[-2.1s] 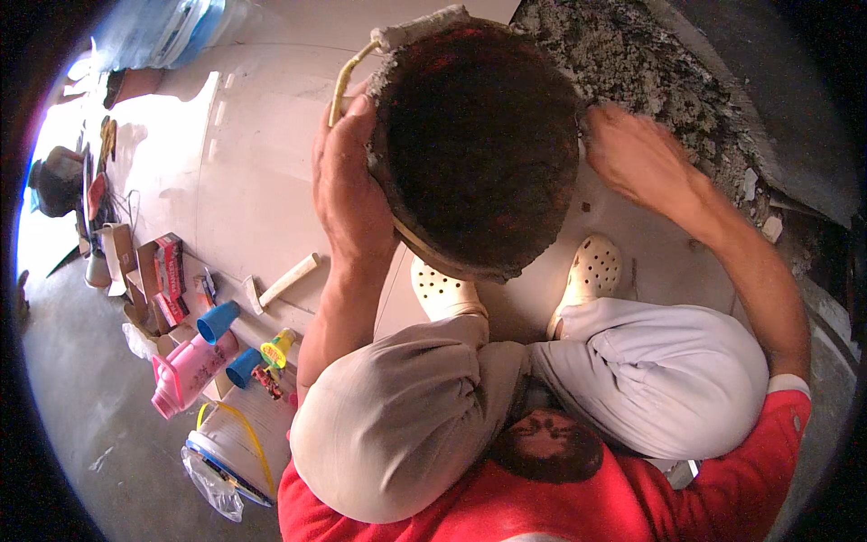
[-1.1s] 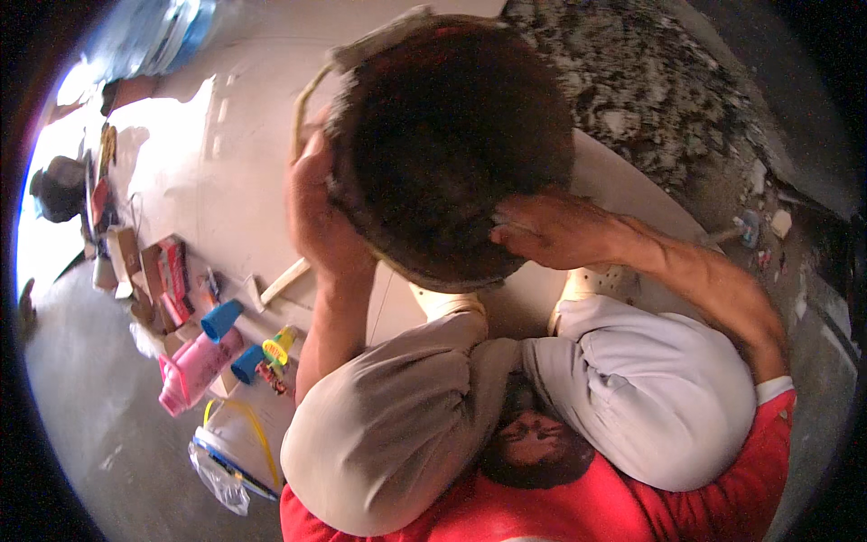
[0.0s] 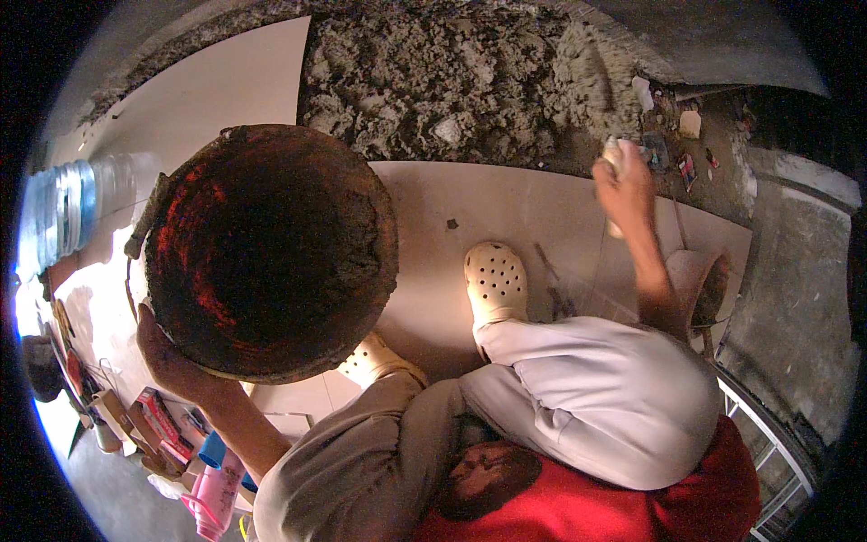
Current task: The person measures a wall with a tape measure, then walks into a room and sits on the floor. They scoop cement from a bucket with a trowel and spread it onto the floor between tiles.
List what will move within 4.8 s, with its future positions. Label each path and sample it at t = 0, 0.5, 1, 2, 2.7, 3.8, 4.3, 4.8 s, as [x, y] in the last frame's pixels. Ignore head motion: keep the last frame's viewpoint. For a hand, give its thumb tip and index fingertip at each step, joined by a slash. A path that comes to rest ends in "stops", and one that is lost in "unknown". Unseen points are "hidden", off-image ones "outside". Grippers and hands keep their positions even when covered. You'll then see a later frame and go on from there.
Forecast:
mortar-stained orange bucket: [268, 252] [264, 254] [262, 257] [259, 260] [284, 260] [279, 257] [260, 252] [260, 252]
wooden-handled trowel: [606, 119] [619, 114] [575, 167] [551, 144] [448, 139] [344, 294] [485, 186] [622, 113]
left hand: [150, 319]/[152, 297] [151, 317]/[140, 297] [140, 320]/[135, 298] [138, 327]/[143, 300] [173, 269]/[189, 230] [174, 317]/[174, 287] [145, 319]/[140, 297] [141, 303]/[135, 284]
right hand: [594, 156]/[609, 143] [610, 150]/[623, 136] [579, 214]/[585, 191] [576, 157]/[592, 165] [488, 150]/[500, 131] [378, 311]/[399, 290] [540, 241]/[526, 222] [600, 142]/[622, 132]

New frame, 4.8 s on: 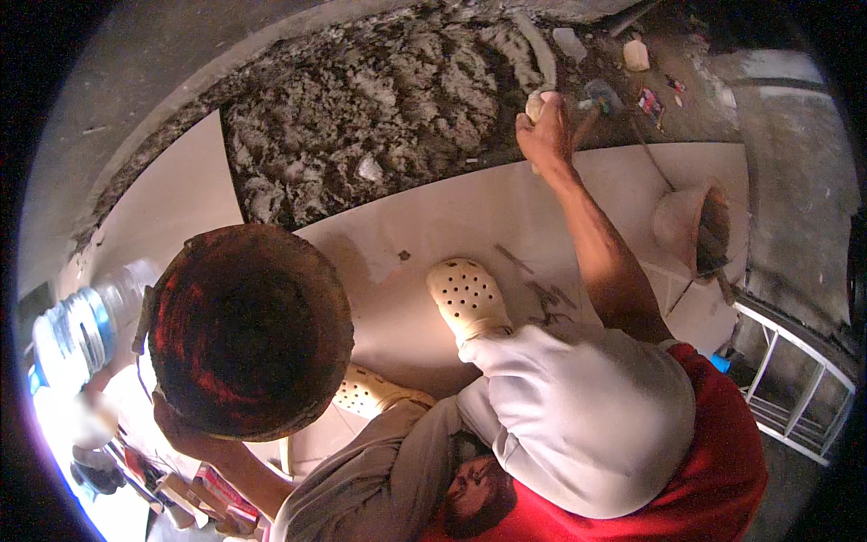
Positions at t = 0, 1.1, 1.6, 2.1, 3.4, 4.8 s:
mortar-stained orange bucket: [249, 332] [258, 336] [247, 348] [243, 361] [263, 360] [249, 320]
wooden-handled trowel: [545, 76] hidden [293, 264] [273, 281] hidden [581, 130]
left hand: [166, 402]/[158, 387] [169, 408]/[164, 382] [172, 375]/[173, 334] [176, 388]/[173, 347] [200, 392]/[196, 345] [164, 391]/[152, 374]
right hand: [533, 116]/[552, 96] [617, 121]/[627, 112] [329, 294]/[315, 262] [315, 311]/[297, 297] [355, 317]/[352, 307] [569, 178]/[570, 165]

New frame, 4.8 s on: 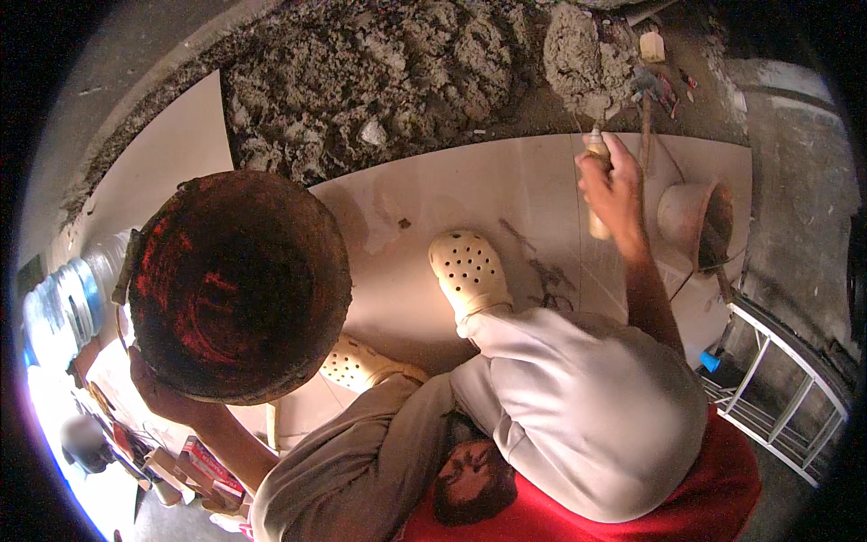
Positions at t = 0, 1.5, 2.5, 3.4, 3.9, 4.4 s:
mortar-stained orange bucket: [238, 286] [237, 287] [249, 314] [249, 309] [254, 308] [260, 310]
wooden-handled trowel: [593, 108] [580, 121] [331, 290] [298, 251] [351, 275] hidden
left hand: [148, 361]/[137, 343] [146, 354]/[136, 339] [156, 320]/[163, 286] [159, 309]/[170, 279] [174, 308]/[181, 277] [182, 312]/[193, 274]
right hand: [579, 155]/[580, 143] [585, 172]/[591, 151] [367, 302]/[315, 290] [355, 279]/[306, 255] [369, 271]/[345, 256] [362, 280]/[342, 267]

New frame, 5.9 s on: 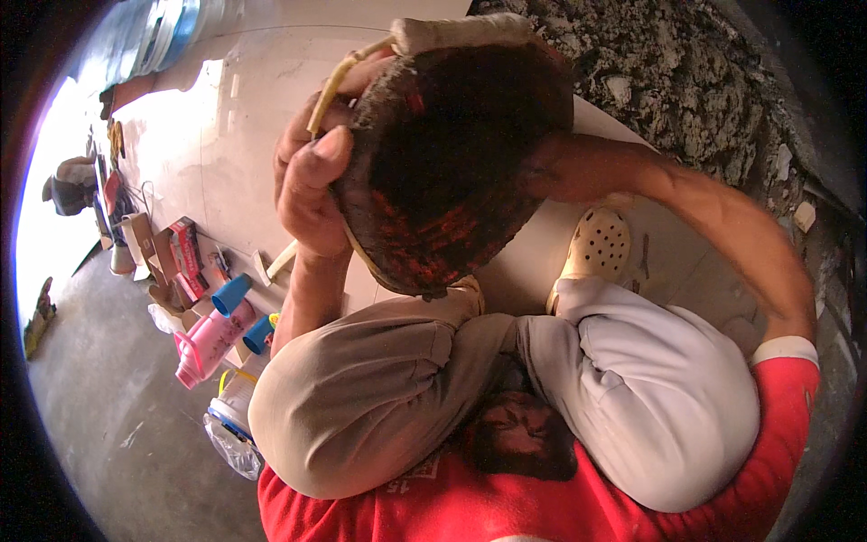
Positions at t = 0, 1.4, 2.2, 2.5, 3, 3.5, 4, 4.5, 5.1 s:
mortar-stained orange bucket: [450, 160] [419, 112] [446, 113] [469, 130] [459, 134] [461, 131] [480, 127] [459, 123] [283, 113]
wooden-handled trowel: hidden [594, 147] [691, 116] [656, 115] [588, 120] [517, 131] [515, 158] [510, 195] [728, 121]
left hand: [328, 141]/[382, 72] [245, 104]/[267, 73] [293, 64]/[321, 40] [385, 51]/[414, 34] [369, 45]/[403, 22] [373, 34]/[405, 18] [406, 50]/[429, 16] [295, 110]/[328, 75] [172, 205]/[182, 180]
right hand: [519, 179]/[535, 181] [649, 206]/[625, 221] [673, 165]/[682, 128] [547, 172]/[526, 139] [542, 189]/[518, 155] [562, 177]/[526, 135] [540, 193]/[522, 183] [574, 210]/[530, 233] [708, 163]/[715, 145]

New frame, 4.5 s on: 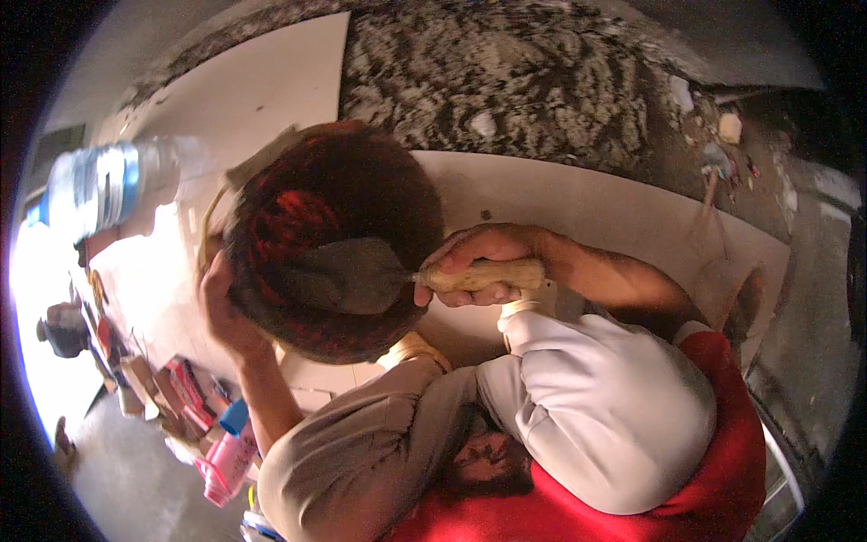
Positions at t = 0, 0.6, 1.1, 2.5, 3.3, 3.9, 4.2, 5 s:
mortar-stained orange bucket: [333, 237] [225, 260] [188, 297] stops
wooden-handled trowel: [396, 276] [596, 96] [550, 110] [524, 119] [575, 62] [625, 117] [606, 158] [568, 153]
left hand: [221, 266]/[236, 231] [162, 349]/[165, 327] [186, 375]/[195, 348] [282, 275]/[300, 269] [289, 265]/[307, 260] [285, 273]/[304, 266] stops
right hand: [449, 267]/[430, 299] [594, 148]/[596, 127] [561, 115]/[555, 140] [545, 115]/[572, 131] [600, 103]/[598, 83] [651, 159]/[653, 140] [627, 157]/[641, 181] [585, 146]/[605, 169]

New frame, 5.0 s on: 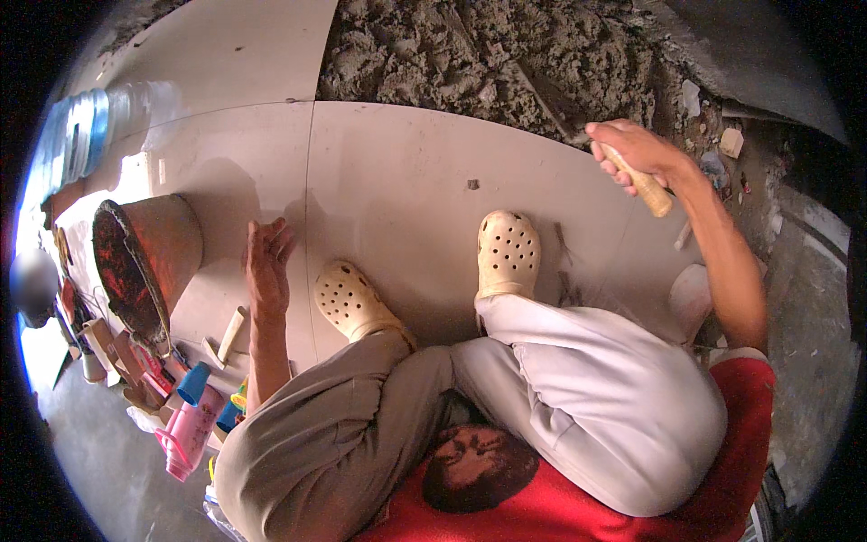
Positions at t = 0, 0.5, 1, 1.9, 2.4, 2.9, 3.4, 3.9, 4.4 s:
wooden-handled trowel: [572, 133] [600, 134] [646, 137] [657, 159] [632, 107] [601, 40] [564, 55] [555, 81] [385, 62]
left hand: [250, 229]/[270, 228] [247, 223]/[268, 223] [250, 214]/[270, 208] [252, 216]/[267, 210] [264, 205]/[282, 201] [264, 210]/[282, 213] [264, 211]/[282, 212] [263, 213]/[282, 215] [263, 220]/[280, 220]
right hand: [592, 129]/[609, 156] [629, 139]/[644, 139] [668, 148]/[687, 156] [680, 171]/[692, 173] [659, 122]/[669, 134] [608, 66]/[619, 69] [564, 73]/[582, 77] [553, 83]/[556, 90] [422, 59]/[402, 80]

